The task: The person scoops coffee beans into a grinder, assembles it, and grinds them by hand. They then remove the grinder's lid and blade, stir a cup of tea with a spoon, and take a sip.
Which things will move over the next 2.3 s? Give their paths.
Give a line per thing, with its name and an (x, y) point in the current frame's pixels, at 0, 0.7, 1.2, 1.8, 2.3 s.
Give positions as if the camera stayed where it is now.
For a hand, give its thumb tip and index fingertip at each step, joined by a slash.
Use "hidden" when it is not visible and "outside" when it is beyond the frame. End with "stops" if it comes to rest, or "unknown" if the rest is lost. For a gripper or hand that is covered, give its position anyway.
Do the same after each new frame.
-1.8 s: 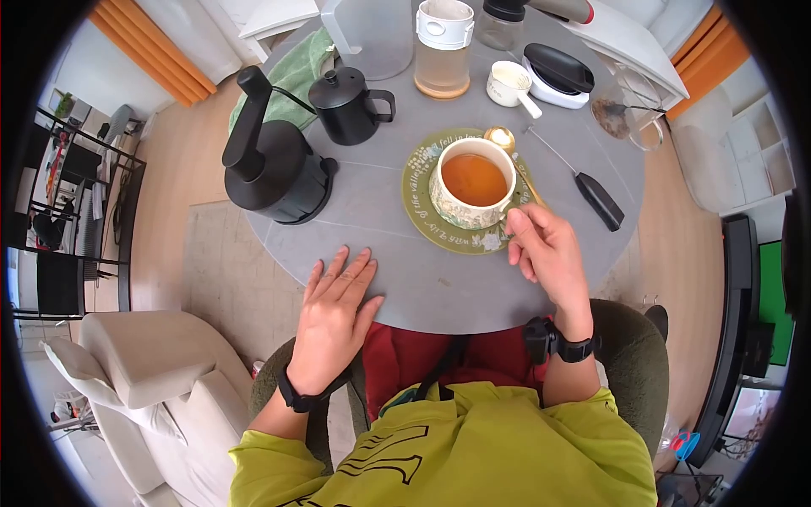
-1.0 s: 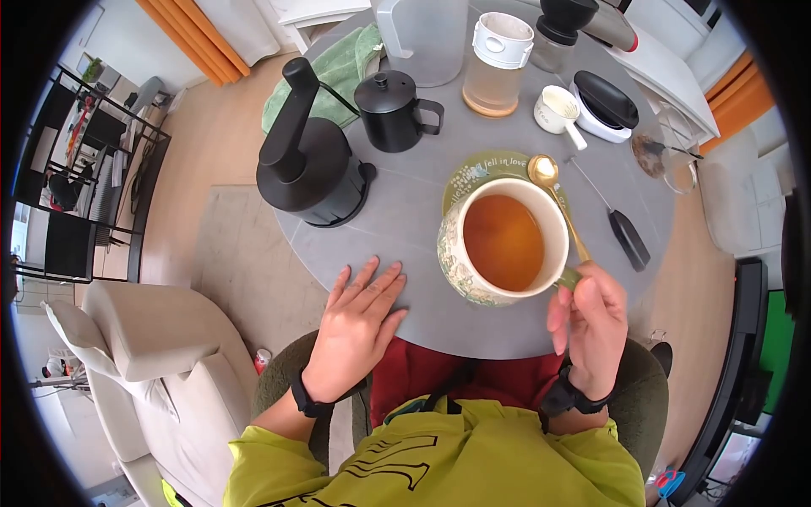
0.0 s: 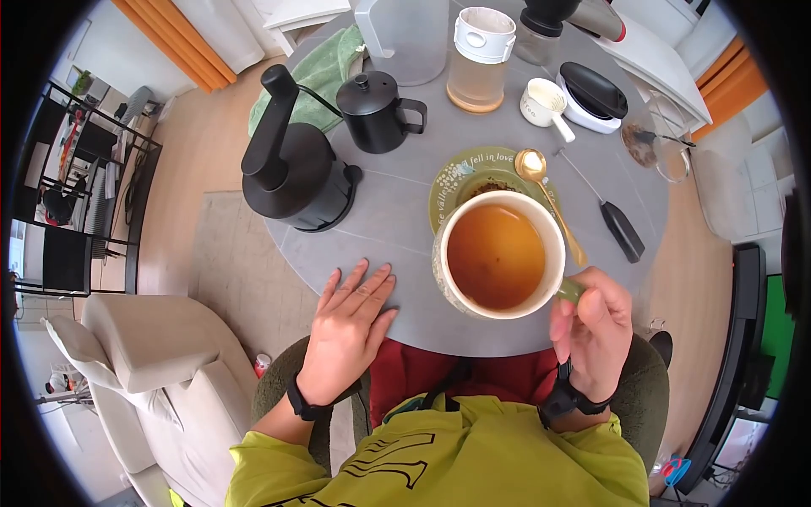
floral teacup with green handle: (498, 255) (499, 327) (504, 323) (527, 202) (507, 207)
right hand: (590, 292)/(555, 302) (609, 357)/(566, 355) (619, 351)/(570, 349) (597, 241)/(567, 262) (566, 237)/(541, 257)

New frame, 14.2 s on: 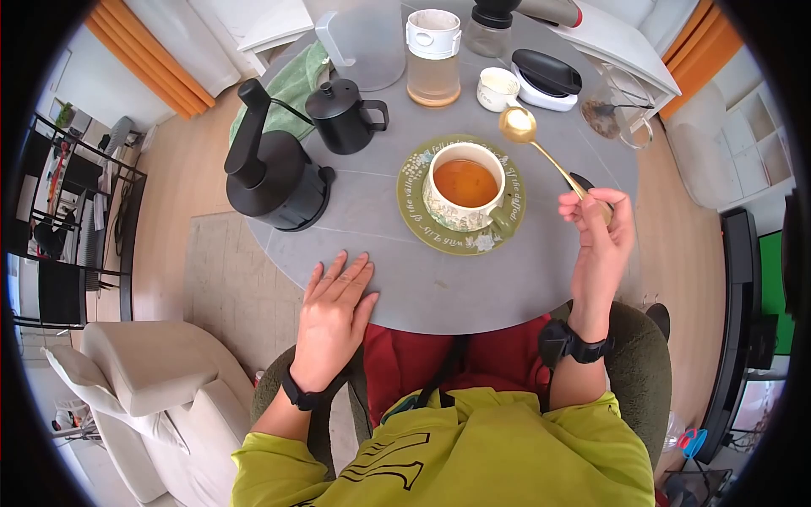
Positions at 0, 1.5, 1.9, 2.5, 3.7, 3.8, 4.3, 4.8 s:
floral teacup with green handle: (464, 188) (463, 188) (462, 187) (451, 228) (453, 229) (451, 230) (438, 226) (469, 169)
long gold spoon: (550, 158) (511, 175) stops
right hand: (590, 196)/(590, 193) (493, 224)/(494, 229) (505, 210)/(499, 236) (543, 263)/(521, 270) (582, 280)/(537, 261) (582, 278)/(535, 259) (531, 265)/(511, 264) (530, 201)/(511, 219)

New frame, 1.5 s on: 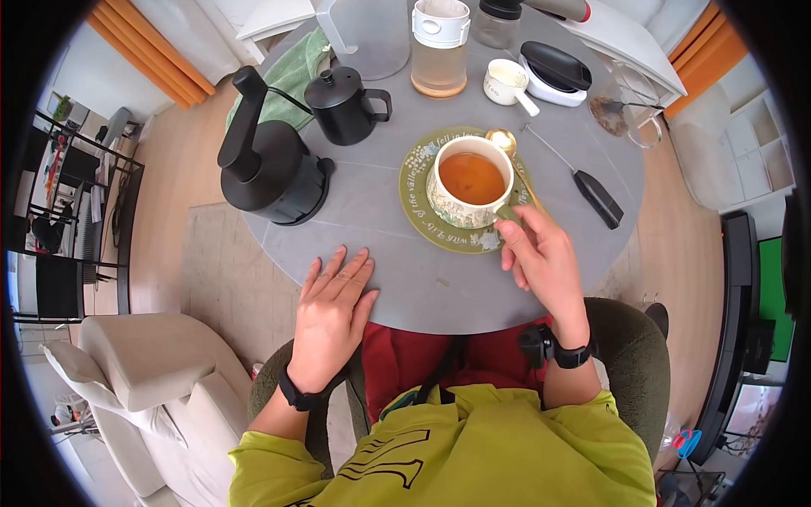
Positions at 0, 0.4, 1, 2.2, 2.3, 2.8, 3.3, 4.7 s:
floral teacup with green handle: (470, 184) (469, 183) (459, 229) (464, 232) (461, 233) (446, 228) (477, 165) (469, 180)
right hand: (500, 222)/(500, 227) (513, 208)/(506, 235) (554, 268)/(530, 274) (597, 290)/(548, 266) (597, 288)/(546, 264) (543, 271)/(520, 268) (540, 200)/(519, 218) (511, 223)/(503, 216)

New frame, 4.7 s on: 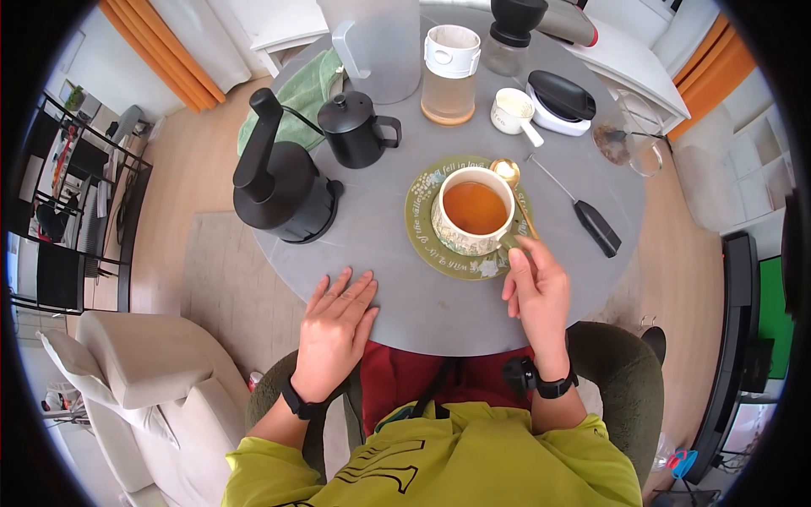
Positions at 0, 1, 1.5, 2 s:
long gold spoon: (520, 203) (557, 192) (502, 210) (507, 229)
right hand: (510, 253)/(504, 246) (596, 234)/(589, 219) (537, 236)/(524, 215) (539, 232)/(537, 226)

